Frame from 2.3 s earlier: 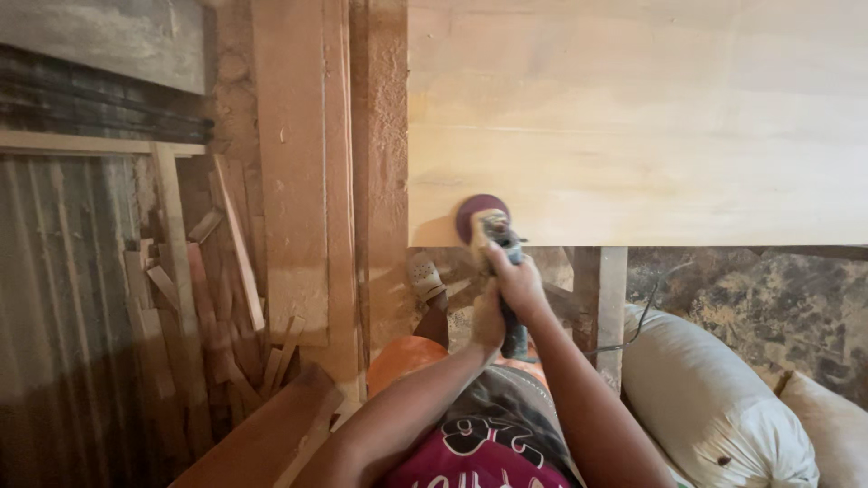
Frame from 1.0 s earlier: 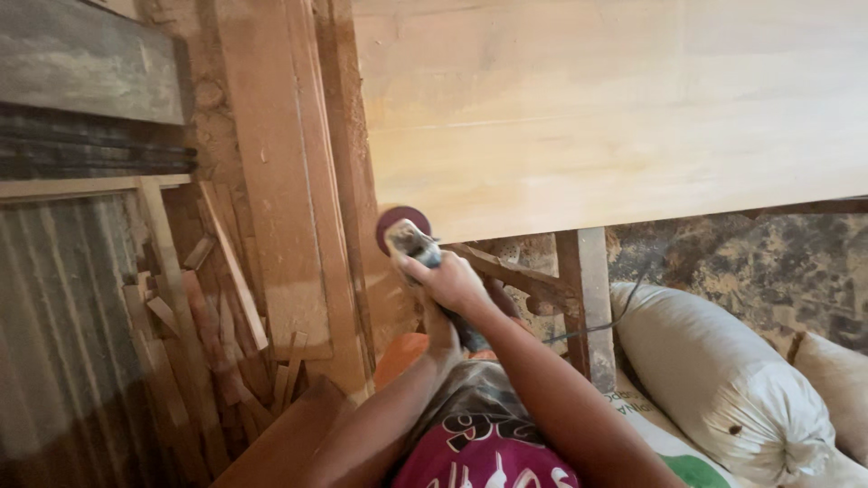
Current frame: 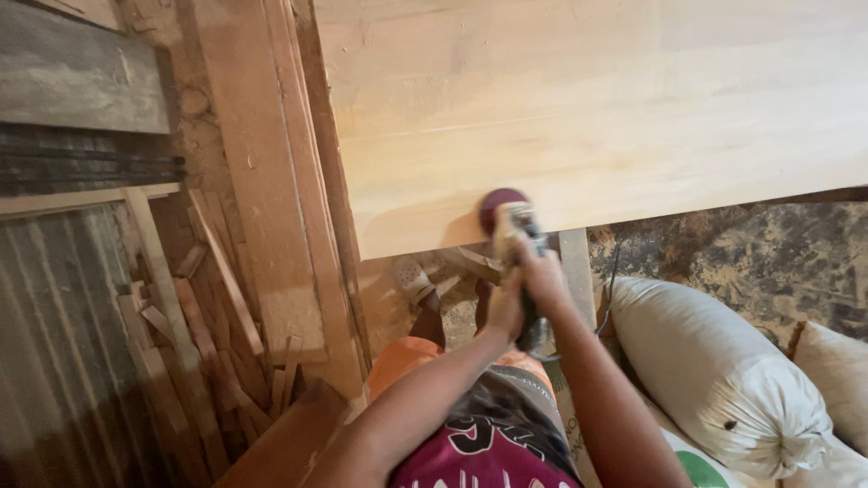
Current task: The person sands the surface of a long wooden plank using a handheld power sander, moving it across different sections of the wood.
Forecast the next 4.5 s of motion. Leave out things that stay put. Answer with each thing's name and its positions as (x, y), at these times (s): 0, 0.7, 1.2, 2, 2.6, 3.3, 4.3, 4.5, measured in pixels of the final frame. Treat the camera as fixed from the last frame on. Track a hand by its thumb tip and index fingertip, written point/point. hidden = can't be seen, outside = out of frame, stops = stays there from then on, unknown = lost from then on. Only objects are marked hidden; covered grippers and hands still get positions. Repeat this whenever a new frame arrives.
handheld power sander with maroon disc: (523, 237) (470, 230) (418, 245) (557, 244) (500, 246) (414, 255) (633, 223) (602, 220)
left hand: (513, 267)/(533, 278) (463, 267)/(481, 266) (428, 282)/(452, 275) (548, 278)/(553, 295) (493, 283)/(510, 287) (424, 289)/(450, 279) (620, 250)/(609, 249) (585, 249)/(591, 267)
right hand: (518, 242)/(511, 267) (458, 234)/(458, 254) (403, 262)/(430, 274) (559, 243)/(551, 251) (495, 249)/(492, 265) (402, 266)/(427, 276) (646, 217)/(626, 237) (613, 217)/(596, 238)

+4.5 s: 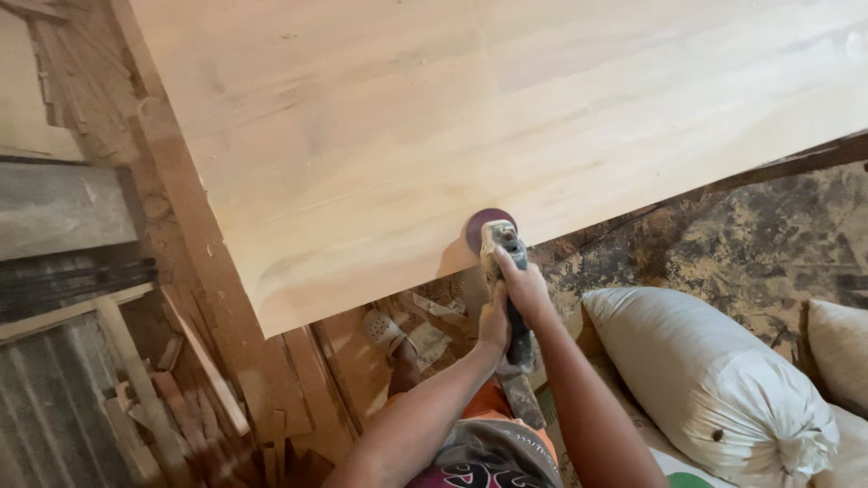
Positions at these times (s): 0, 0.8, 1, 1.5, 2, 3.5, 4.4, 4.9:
handheld power sander with maroon disc: (506, 252) (446, 273) (504, 252) (498, 261) (406, 271) (561, 219) (607, 211) (544, 227)
left hand: (500, 282)/(518, 297) (445, 307)/(472, 302) (497, 277)/(510, 282) (489, 293)/(508, 304) (417, 303)/(432, 289) (556, 251)/(576, 265) (598, 241)/(609, 264) (550, 259)/(570, 272)
right hand: (500, 252)/(500, 272) (436, 281)/(444, 304) (499, 252)/(501, 273) (492, 261)/(489, 280) (396, 278)/(419, 298) (559, 220)/(555, 248) (610, 207)/(596, 234) (544, 238)/(545, 260)

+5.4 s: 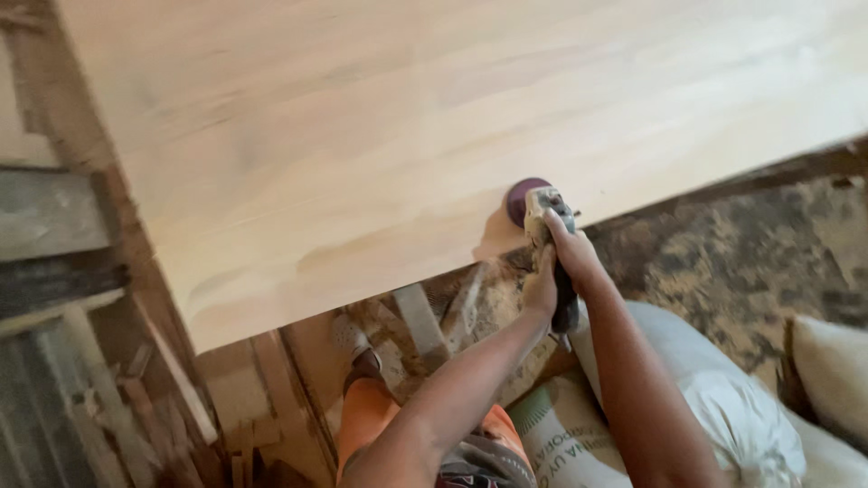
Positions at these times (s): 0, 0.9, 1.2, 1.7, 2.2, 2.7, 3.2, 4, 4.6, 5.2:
handheld power sander with maroon disc: (552, 220) (345, 226) (236, 255) (398, 223) (408, 230) (335, 239) (226, 274) (379, 260) (433, 235) (334, 246)
left hand: (550, 250)/(549, 266) (352, 257)/(381, 252) (256, 282)/(284, 262) (402, 255)/(424, 251) (406, 262)/(424, 265) (341, 276)/(369, 274) (256, 309)/(283, 288) (387, 299)/(411, 290) (431, 267)/(448, 264) (337, 284)/(364, 275)
right hand: (552, 215)/(539, 238) (314, 221)/(336, 243) (200, 265)/(243, 280) (381, 221)/(388, 242) (390, 223)/(392, 248) (309, 240)/(320, 259) (180, 289)/(221, 301) (346, 267)/(361, 287) (415, 229)/(422, 246) (306, 250)/(328, 269)

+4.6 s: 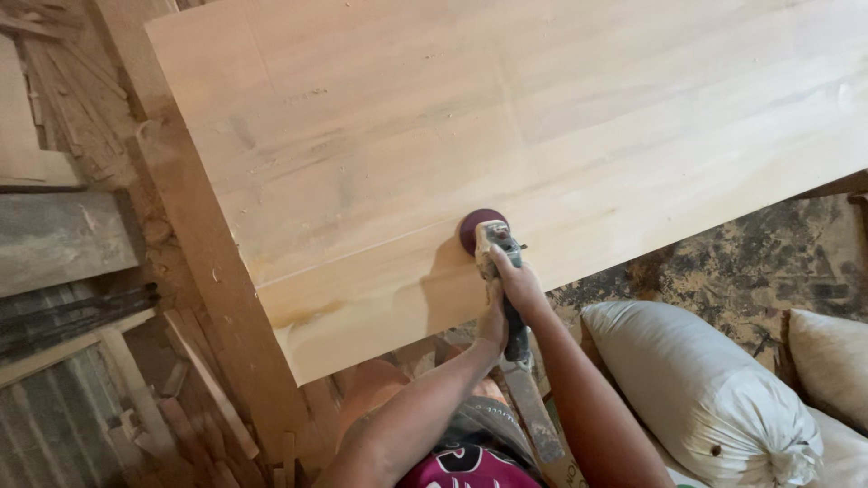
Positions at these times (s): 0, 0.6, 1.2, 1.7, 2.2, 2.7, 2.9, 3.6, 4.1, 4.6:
handheld power sander with maroon disc: (500, 252) (407, 265) (306, 311) (416, 290) (475, 260) (504, 216) (502, 198) (421, 210) (316, 239) (377, 204)
left hand: (495, 282)/(504, 277) (410, 302)/(428, 291) (343, 338)/(363, 323) (428, 323)/(443, 309) (470, 292)/(492, 298) (489, 239)/(504, 236) (495, 221)/(508, 222) (418, 241)/(441, 238) (330, 272)/(355, 253) (385, 236)/(418, 227)
right hand: (497, 249)/(494, 263) (392, 272)/(405, 288) (282, 332)/(311, 341) (400, 307)/(409, 322) (466, 261)/(464, 283) (501, 214)/(494, 233) (500, 191)/(497, 213) (407, 209)/(418, 230) (285, 247)/(314, 262) (359, 207)/(370, 224)

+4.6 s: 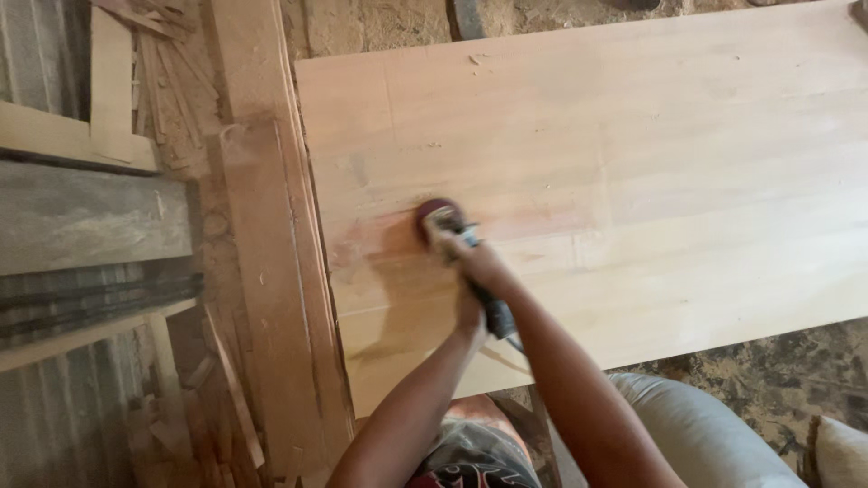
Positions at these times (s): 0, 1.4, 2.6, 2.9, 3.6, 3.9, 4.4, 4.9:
handheld power sander with maroon disc: (457, 237) (385, 242) (358, 224) (397, 210) (485, 186) (393, 201) (427, 188) (491, 216)
left hand: (457, 268)/(487, 265) (386, 270)/(416, 261) (372, 252)/(405, 243) (387, 241)/(413, 229) (479, 208)/(498, 217) (393, 220)/(421, 212) (424, 212)/(457, 208) (483, 233)/(506, 236)
right hand: (447, 238)/(449, 255) (366, 242)/(387, 261) (343, 224)/(370, 242) (380, 202)/(396, 228) (481, 174)/(475, 201) (376, 196)/(396, 213) (417, 183)/(430, 208) (490, 205)/(485, 234)

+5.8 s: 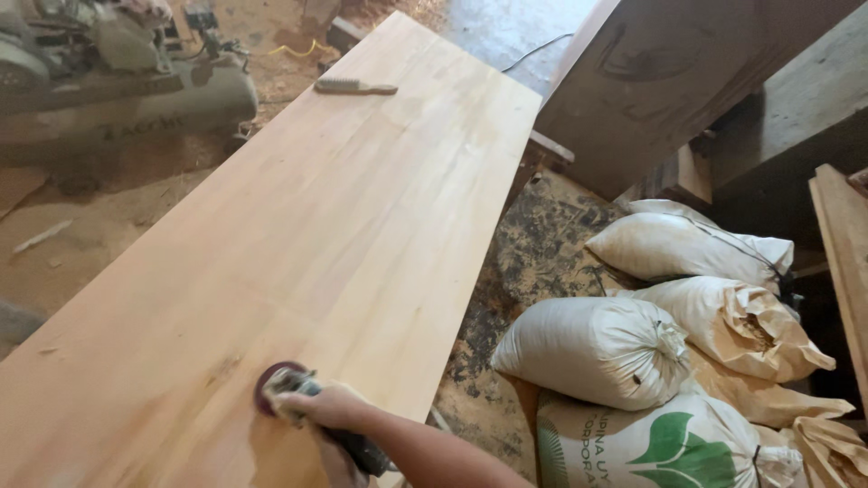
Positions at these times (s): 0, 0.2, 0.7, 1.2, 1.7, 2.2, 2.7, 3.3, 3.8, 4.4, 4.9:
handheld power sander with maroon disc: (300, 397) (349, 381) (359, 372) (367, 360) (366, 378) (375, 380) (389, 400) (418, 393) (466, 353) (520, 307) (487, 193)
left hand: (311, 402)/(325, 383) (325, 398)/(335, 381) (363, 390)/(365, 379) (395, 399)/(392, 387) (406, 434)/(398, 419) (414, 441)/(409, 426) (427, 459)/(420, 442) (456, 452)/(439, 430) (500, 410)/(481, 397) (552, 367)/(547, 354) (519, 233)/(510, 232)
right hand: (279, 404)/(295, 421) (336, 377)/(349, 405) (351, 371)/(361, 399) (353, 385)/(366, 389) (352, 420)/(360, 411) (359, 422)/(369, 415) (374, 446)/(387, 433) (409, 437)/(419, 424) (472, 398)/(474, 382) (530, 337)/(526, 327) (509, 210)/(504, 206)

